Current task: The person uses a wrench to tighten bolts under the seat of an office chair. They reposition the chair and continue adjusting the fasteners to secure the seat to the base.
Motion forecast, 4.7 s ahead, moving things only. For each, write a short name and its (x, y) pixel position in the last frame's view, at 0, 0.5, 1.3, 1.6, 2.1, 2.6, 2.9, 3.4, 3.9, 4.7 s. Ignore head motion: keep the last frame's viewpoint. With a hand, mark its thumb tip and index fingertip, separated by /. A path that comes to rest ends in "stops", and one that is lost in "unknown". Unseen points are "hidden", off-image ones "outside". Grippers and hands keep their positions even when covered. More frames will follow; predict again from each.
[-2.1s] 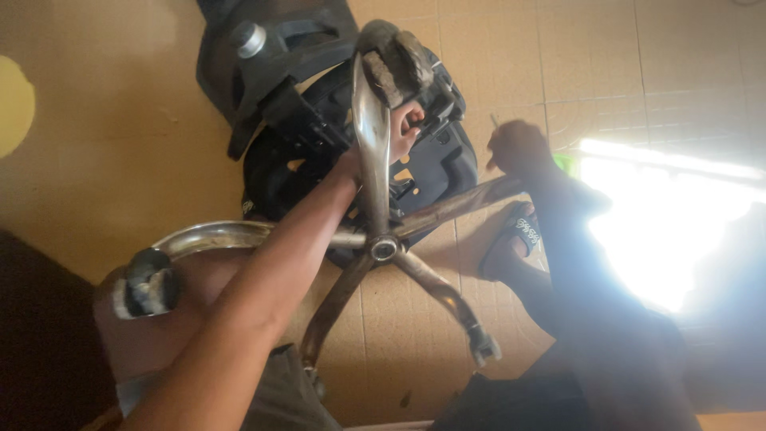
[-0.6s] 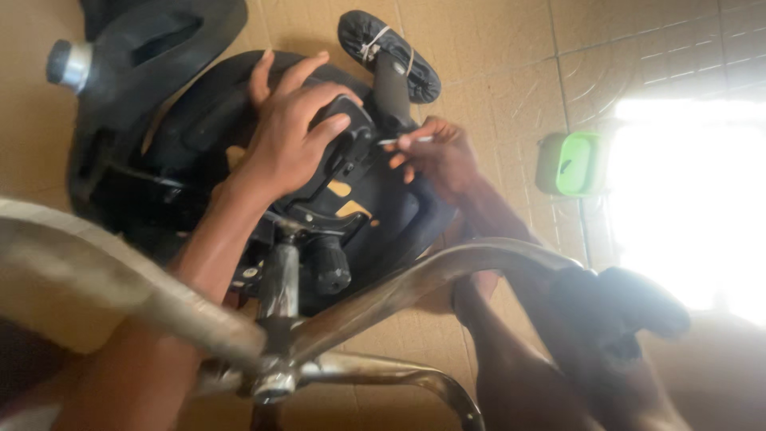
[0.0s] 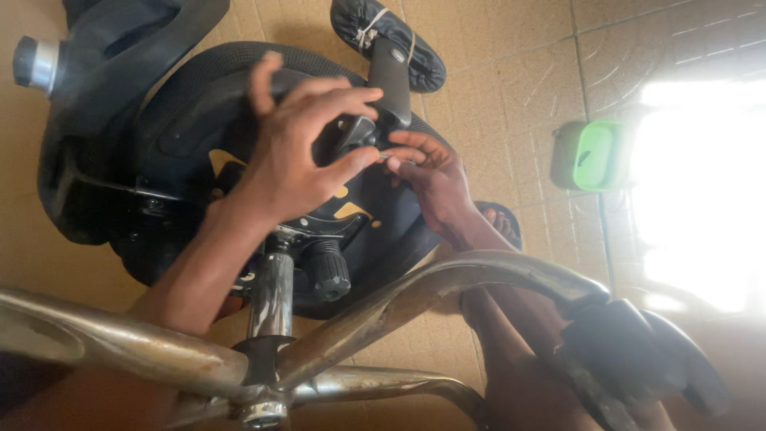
black office chair with chrome wheeled base: (275, 221) (271, 218) (278, 209) (312, 198) (290, 188) (281, 166) (301, 166) (296, 167) (291, 182) (275, 191)
silver hex wrench: (385, 159) (395, 136) (457, 110) (449, 83) (433, 26) outside outside (324, 150) (322, 164) (316, 150)
left hand: (373, 156)/(375, 103) (327, 108)/(348, 93) (302, 107)/(268, 19) (325, 130)/(301, 38) (243, 128)/(159, 4) (237, 147)/(134, 67) (243, 127)/(150, 30) (248, 142)/(142, 14) (233, 131)/(218, 11) (234, 145)/(191, 18)
right hand: (394, 161)/(394, 140) (404, 153)/(397, 140) (457, 94)/(444, 99) (449, 97)/(447, 114) (429, 5)/(445, 55) outside outside (326, 201)/(340, 179) (333, 153)/(341, 152) (341, 158)/(324, 160)

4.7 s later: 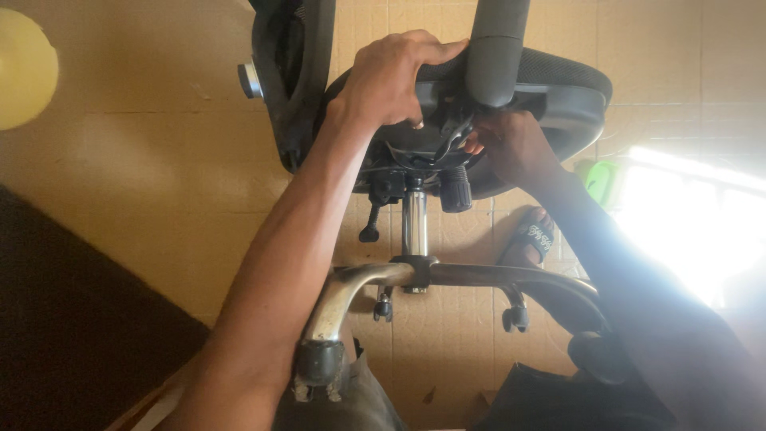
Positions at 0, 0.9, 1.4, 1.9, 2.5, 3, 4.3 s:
silver hex wrench: (469, 133) (465, 132) (460, 132) (464, 141) (490, 118) (467, 138) (447, 147)
left hand: (419, 119)/(468, 42) (454, 91)/(458, 17) (464, 127)/(461, 134) (453, 123)/(458, 127) (440, 118)/(443, 131) stops
right hand: (486, 139)/(473, 140) (467, 134)/(455, 129) (464, 134)/(457, 134) (465, 135)/(464, 149) (478, 122)/(485, 123) (473, 150)/(462, 150) (447, 149)/(444, 144)

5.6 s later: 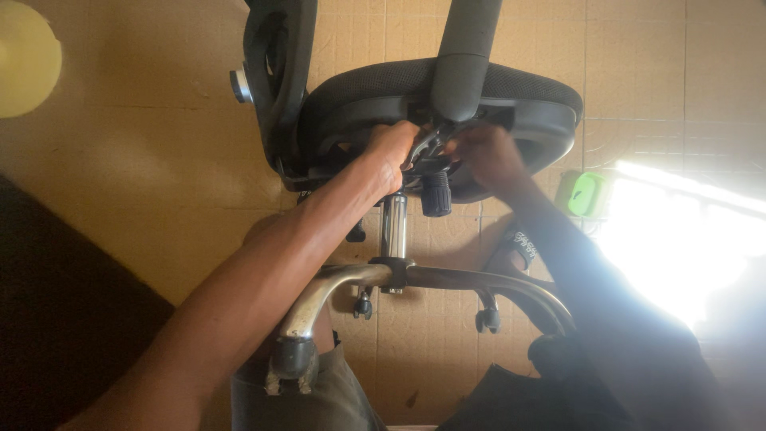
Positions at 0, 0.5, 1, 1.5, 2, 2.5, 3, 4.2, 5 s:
silver hex wrench: (445, 146) (455, 129) (453, 136) (443, 145) (439, 150) (430, 158) (430, 149) (439, 149) (454, 127)
right hand: (449, 146)/(449, 145) (466, 125)/(467, 122) (472, 132)/(459, 132) (457, 150)/(445, 151) (446, 158)/(432, 145) (442, 158)/(431, 155) (434, 162)/(422, 150) (440, 153)/(429, 151) (480, 114)/(487, 78)

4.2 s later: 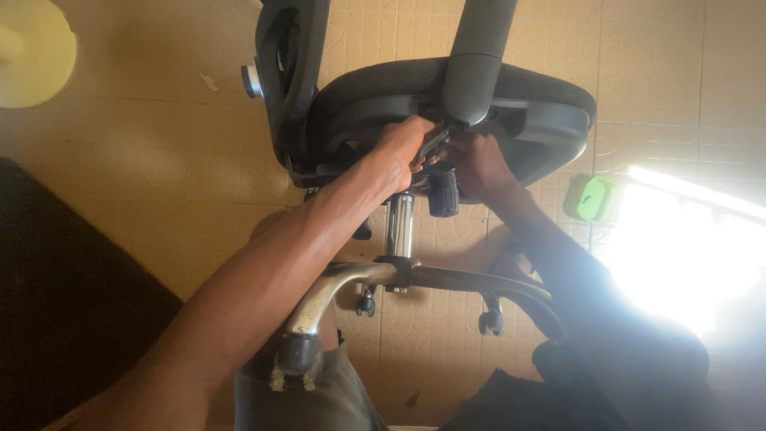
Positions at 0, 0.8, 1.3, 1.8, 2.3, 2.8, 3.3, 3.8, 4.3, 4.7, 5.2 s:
silver hex wrench: (446, 147) (462, 125) (467, 129) (462, 131) (462, 130) (460, 134) (464, 133) (464, 134) (450, 151) (444, 150) (442, 150)
left hand: (434, 124)/(440, 138) (429, 124)/(432, 137) (427, 126)/(434, 143) (428, 124)/(433, 139) (426, 126)/(432, 142) (422, 130)/(430, 143) (427, 130)/(434, 147) (429, 130)/(434, 145) (431, 130)/(434, 145) (425, 130)/(430, 141) (423, 138)/(426, 147)
right hand: (447, 152)/(436, 149) (489, 112)/(497, 76) (491, 112)/(491, 107) (486, 113)/(466, 130) (482, 116)/(466, 141) (478, 123)/(462, 140) (488, 122)/(472, 130) (479, 123)/(465, 141) (468, 159)/(460, 162) (454, 162)/(443, 155) (451, 154)/(441, 158)

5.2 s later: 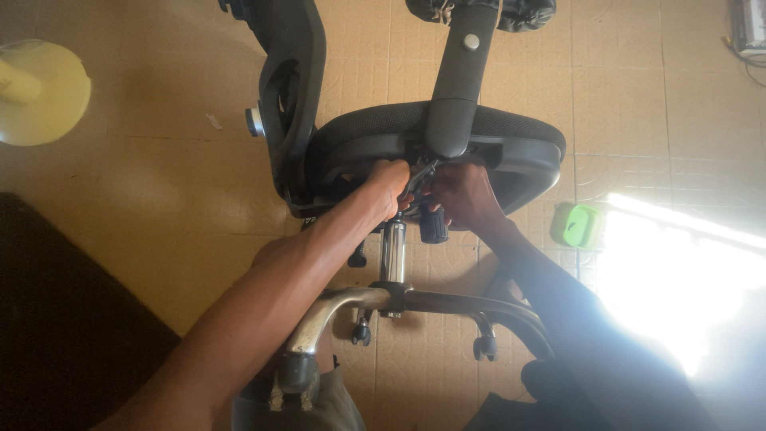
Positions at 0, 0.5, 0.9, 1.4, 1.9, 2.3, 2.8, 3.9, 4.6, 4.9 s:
silver hex wrench: (431, 181) (421, 185) (417, 177) (425, 160) (430, 161) (424, 160) (425, 158) (400, 165) (406, 163) (411, 167)
left hand: (414, 170)/(417, 178) (415, 177)/(407, 195) (398, 174)/(394, 184) (423, 158)/(421, 154) (433, 152)/(431, 151) (428, 153)/(425, 152) (418, 152)/(413, 154) (378, 170)/(358, 198) (402, 180)/(370, 204) (389, 185)/(377, 198)
right hand: (439, 184)/(429, 188) (436, 169)/(424, 178) (434, 171)/(421, 179) (434, 172)/(417, 172) (433, 169)/(416, 170) (434, 167)/(416, 168) (436, 169)/(419, 167) (420, 177)/(396, 173) (422, 174)/(402, 170) (420, 177)/(406, 171)

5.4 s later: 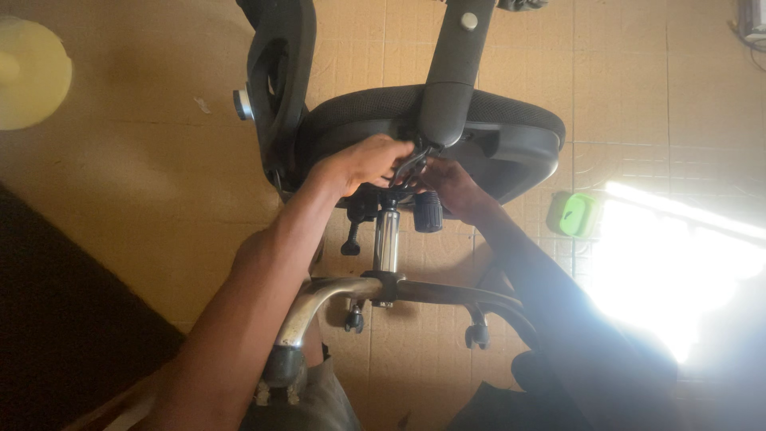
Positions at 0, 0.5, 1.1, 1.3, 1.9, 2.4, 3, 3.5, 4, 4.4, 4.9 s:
silver hex wrench: (413, 158) (413, 156) (423, 158) (441, 153) (446, 154) (431, 165) (441, 184) (429, 183) (403, 187) (405, 174) (398, 184)
left hand: (410, 150)/(414, 175) (412, 174)/(420, 175) (409, 169)/(411, 173) (408, 141)/(410, 165) (415, 145)/(429, 162) (422, 146)/(421, 163) (403, 138)/(400, 162) (382, 178)/(396, 176) (385, 167)/(399, 171) (410, 153)/(411, 164) (408, 152)/(411, 162)
right hand: (419, 173)/(405, 173) (421, 174)/(410, 172) (451, 163)/(446, 160) (464, 139)/(454, 140) (465, 136)/(458, 136) (433, 176)/(423, 173) (451, 188)/(440, 181) (446, 193)/(442, 180) (405, 192)/(396, 192) (410, 179)/(395, 181) (404, 185)/(385, 192)

